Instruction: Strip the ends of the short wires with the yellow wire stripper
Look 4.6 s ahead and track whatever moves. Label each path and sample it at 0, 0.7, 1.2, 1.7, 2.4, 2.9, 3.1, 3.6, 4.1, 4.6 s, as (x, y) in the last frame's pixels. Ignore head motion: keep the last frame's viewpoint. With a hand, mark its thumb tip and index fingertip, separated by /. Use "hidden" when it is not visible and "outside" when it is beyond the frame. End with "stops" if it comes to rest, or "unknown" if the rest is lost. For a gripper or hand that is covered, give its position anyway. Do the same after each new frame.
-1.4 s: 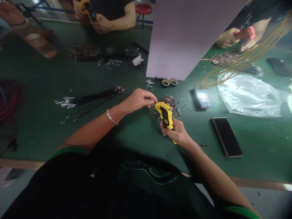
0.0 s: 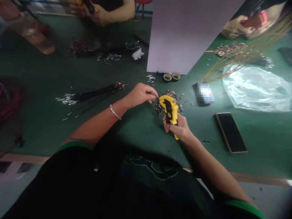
yellow and black wire stripper: (170, 110) (180, 106) (166, 111) (165, 112) (165, 113) (165, 112) (166, 112) (178, 104) (174, 105) (171, 107)
short black wire: (157, 98) (157, 102) (158, 103) (160, 107) (156, 103) (155, 100) (154, 98) (153, 95) (155, 95) (158, 100)
left hand: (154, 98)/(156, 98) (158, 103)/(159, 103) (158, 104)/(159, 103) (160, 107)/(161, 107) (158, 104)/(157, 104) (155, 100)/(155, 99) (154, 98)/(154, 97) (153, 96)/(153, 94) (155, 96)/(155, 94) (159, 101)/(158, 100)
right hand: (164, 125)/(163, 119) (171, 120)/(170, 112) (167, 118)/(170, 112) (166, 117)/(164, 113) (180, 109)/(176, 105) (167, 122)/(172, 116) (170, 121)/(173, 114) (180, 120)/(172, 110) (174, 126)/(166, 111) (172, 126)/(164, 112)

